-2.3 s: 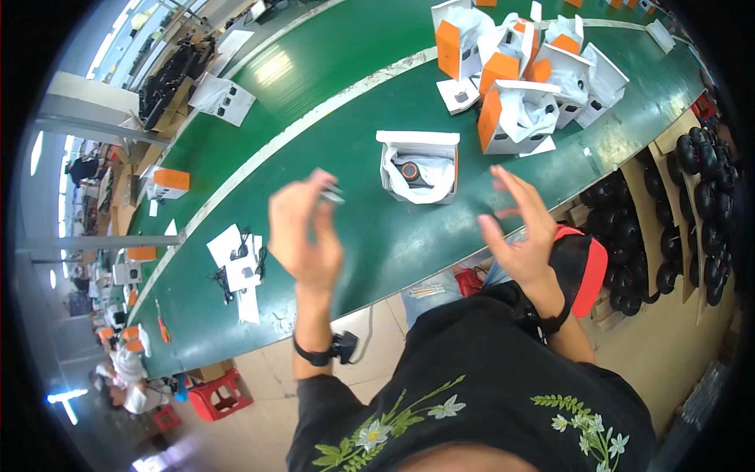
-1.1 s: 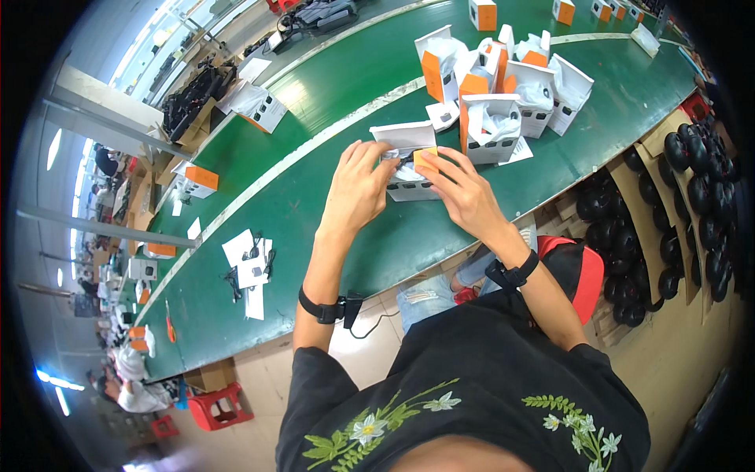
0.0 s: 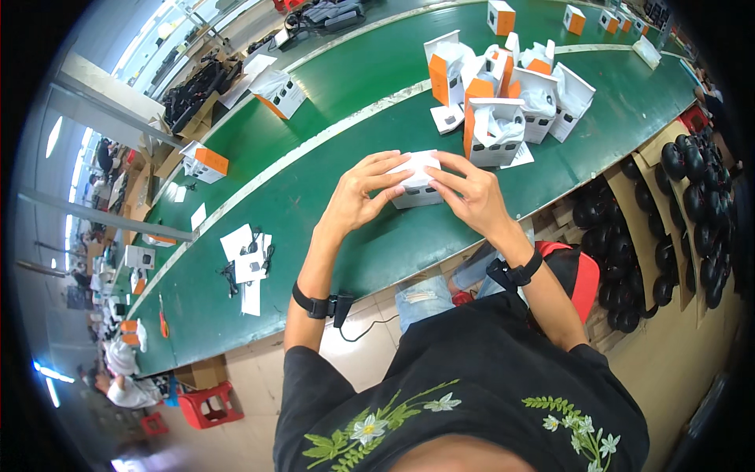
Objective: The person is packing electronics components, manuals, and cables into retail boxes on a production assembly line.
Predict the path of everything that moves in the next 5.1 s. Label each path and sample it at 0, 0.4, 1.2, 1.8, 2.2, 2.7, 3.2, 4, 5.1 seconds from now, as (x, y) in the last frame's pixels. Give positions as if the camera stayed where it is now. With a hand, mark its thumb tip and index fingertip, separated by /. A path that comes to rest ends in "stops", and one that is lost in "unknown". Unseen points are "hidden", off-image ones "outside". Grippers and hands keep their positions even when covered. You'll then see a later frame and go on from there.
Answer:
white and orange retail box: (415, 179) (413, 176) (388, 140) (420, 17) (440, 19) stops
white and orange retail box: (278, 93) (278, 93) (278, 93) (278, 93) (278, 93) (312, 80) (376, 212) (363, 220) (372, 215)
white paper manual: (249, 267) (249, 267) (249, 267) (249, 267) (249, 267) (249, 267) (248, 262) (381, 272) (353, 212)
left hand: (404, 189)/(413, 170) (398, 188)/(409, 172) (381, 159)/(380, 138) (430, 25)/(423, 15) (354, 48)/(302, 46) (332, 102)/(312, 104) (277, 232)/(255, 223) (358, 278)/(361, 266) (380, 238)/(374, 227)
right hand: (436, 184)/(430, 167) (435, 182)/(428, 167) (418, 169)/(403, 134) (447, 240)/(445, 211) (443, 242)/(439, 215) (451, 224)/(447, 201) (399, 234)/(402, 189) (427, 263)/(398, 233) (400, 200)/(387, 193)

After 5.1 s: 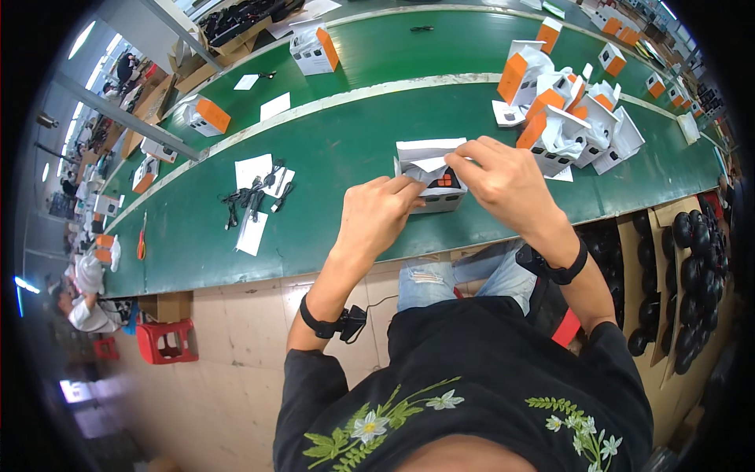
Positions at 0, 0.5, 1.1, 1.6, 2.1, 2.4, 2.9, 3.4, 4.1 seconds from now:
white and orange retail box: (432, 177) (424, 173) (477, 155) (478, 172) (462, 162) (483, 153) (492, 150) (496, 144) (497, 160)
coiled black cable: (421, 28) (421, 28) (421, 28) (449, 30) (437, 31) (455, 54) (495, 149) (487, 138) hidden
left hand: (424, 203)/(422, 190) (414, 203)/(412, 199) (442, 178)/(445, 144) (441, 37)/(438, 31) (443, 36)/(436, 32) (440, 57)/(441, 53) (467, 151)/(480, 141) (477, 139)/(460, 84) (470, 170)/(486, 153)
right hand: (466, 171)/(458, 159) (428, 183)/(433, 179) (483, 186)/(528, 152) (468, 196)/(497, 163) (468, 199)/(493, 155) (480, 189)/(512, 153) (477, 190)/(508, 148) (496, 185)/(494, 167) (494, 177)/(497, 157)

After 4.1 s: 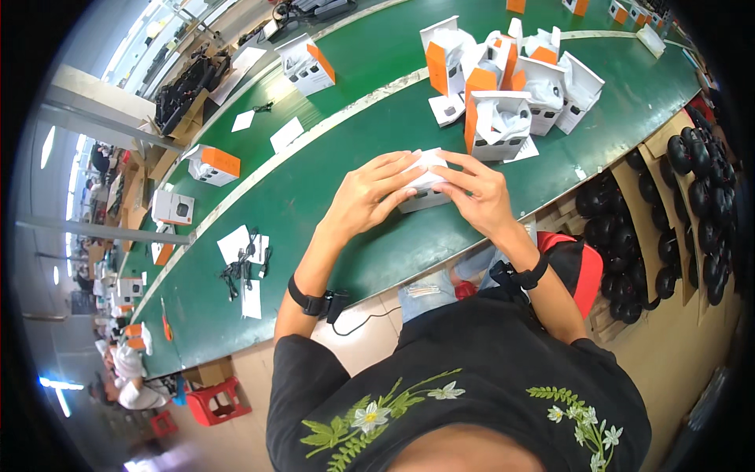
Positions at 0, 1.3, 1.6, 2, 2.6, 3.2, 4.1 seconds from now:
white and orange retail box: (423, 182) (408, 11) (426, 5) stops
white and orange retail box: (307, 65) (307, 65) (307, 65) (356, 72) (394, 174) (384, 177) (391, 175)
white paper manual: (287, 135) (287, 135) (287, 135) (287, 135) (327, 111) (342, 221) (408, 181)
left hand: (412, 192)/(423, 169) (423, 17)/(413, 3) (367, 29)/(307, 14) (377, 100)/(359, 70) (328, 122)/(317, 107) (339, 219)/(339, 212) (412, 207)/(391, 159)
right hand: (441, 188)/(435, 169) (445, 210)/(449, 169) (453, 206)/(455, 167) (414, 149)/(432, 108) (427, 211)/(428, 154) (452, 167)/(434, 135) (476, 167)/(470, 154)

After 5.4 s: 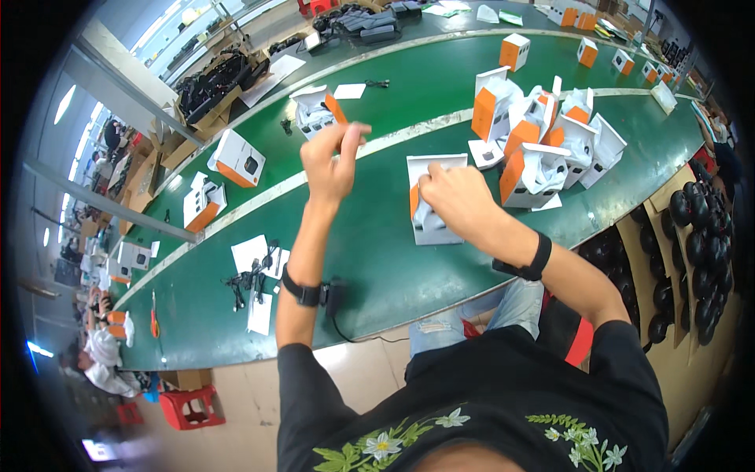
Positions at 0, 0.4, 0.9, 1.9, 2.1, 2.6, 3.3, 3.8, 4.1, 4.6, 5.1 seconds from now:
white and orange retail box: (436, 201) (436, 213) (444, 208) (448, 203) (449, 199) (450, 220) (445, 218) (498, 28) (539, 69) stops
white and orange retail box: (317, 112) (317, 112) (317, 112) (317, 112) (317, 112) (317, 112) (317, 112) (317, 112) (317, 112) (388, 82) (451, 223)
coiled black cable: (377, 84) (388, 87) (399, 121) (447, 202) (448, 206) hidden hidden hidden hidden hidden hidden
white paper manual: (349, 91) (349, 91) (349, 91) (349, 91) (349, 91) (349, 91) (349, 91) (349, 91) (349, 91) (349, 91) (437, 63)
left hand: (364, 129)/(368, 130) (381, 95)/(385, 76) (392, 134)/(392, 126) (437, 201)/(442, 195) (429, 200)/(437, 190) (431, 236)/(453, 209) (438, 247)/(454, 220) (500, 36)/(496, 22) (500, 58)/(489, 36) (374, 62)/(363, 60) (428, 93)/(407, 77)
right hand: (438, 197)/(439, 193) (443, 234)/(440, 224) (486, 243)/(503, 195) (465, 231)/(463, 206) (467, 235)/(457, 211) (470, 235)/(464, 211) (460, 244)/(458, 212) (475, 275)/(484, 238) (477, 228)/(470, 217) (390, 112)/(411, 89) (462, 249)/(476, 211)

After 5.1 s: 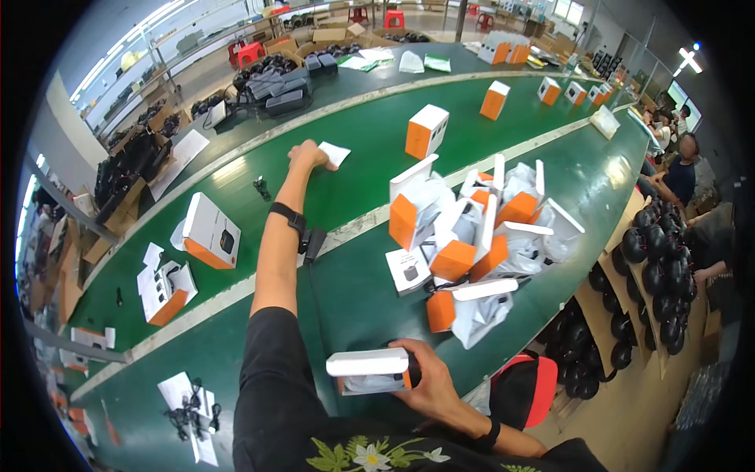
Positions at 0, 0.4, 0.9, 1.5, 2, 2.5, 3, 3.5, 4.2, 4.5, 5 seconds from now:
white and orange retail box: (370, 371) (382, 382) (377, 427) (391, 400) (381, 385) (375, 398) (367, 384) (370, 362) (368, 380) (369, 373) (375, 380)
coiled black cable: (261, 186) (261, 186) (261, 186) (261, 186) (261, 186) (261, 186) (261, 186) (261, 186) (286, 284) (299, 321) (347, 349)
white paper manual: (334, 155) (427, 247) (388, 382) (452, 339) (384, 342) (375, 334) hidden hidden hidden hidden hidden
left hand: (336, 169)/(313, 150) (316, 175)/(321, 178) (387, 452)/(369, 427) (401, 414)/(396, 393) (380, 409)/(363, 385) (376, 411)/(369, 398) (375, 418)/(363, 418) (283, 318)/(295, 313) (340, 163)/(341, 162) (289, 302)/(264, 279) (370, 397)/(370, 398)
right hand: (389, 384)/(399, 343) (403, 391)/(406, 343) (426, 446)/(424, 427) (492, 406)/(491, 403) (444, 392)/(439, 385) (425, 377)/(425, 369) (390, 390)/(395, 380) (379, 374)/(378, 367) (410, 398)/(452, 327) (384, 391)/(396, 333) (381, 387)/(397, 334)

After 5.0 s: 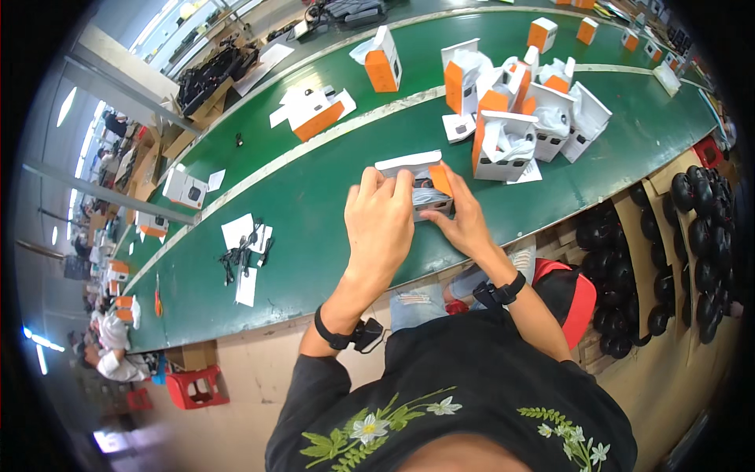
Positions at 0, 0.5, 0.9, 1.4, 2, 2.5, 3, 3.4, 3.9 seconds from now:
white and orange retail box: (419, 185) (419, 174) (412, 180) (414, 192) (413, 194) (475, 3) (501, 32) stops
white and orange retail box: (380, 59) (380, 59) (380, 59) (380, 59) (380, 59) (380, 59) (380, 59) (431, 40) (420, 142)
coiled black cable: (415, 131) (444, 164) (418, 167) hidden hidden hidden hidden hidden hidden
left hand: (411, 195)/(410, 191) (418, 174)/(425, 162) (374, 180)/(361, 160) (408, 210)/(417, 178) (405, 211)/(416, 187) (483, 2)/outside (492, 34)/outside (444, 39)/(418, 21) (429, 145)/(399, 92)
right hand: (425, 215)/(444, 159) (438, 215)/(437, 182) (444, 212)/(433, 188) (442, 209)/(445, 181) (429, 231)/(434, 185) (475, 237)/(479, 209) (484, 253)/(477, 235) (479, 247)/(470, 226) (449, 228)/(460, 186)

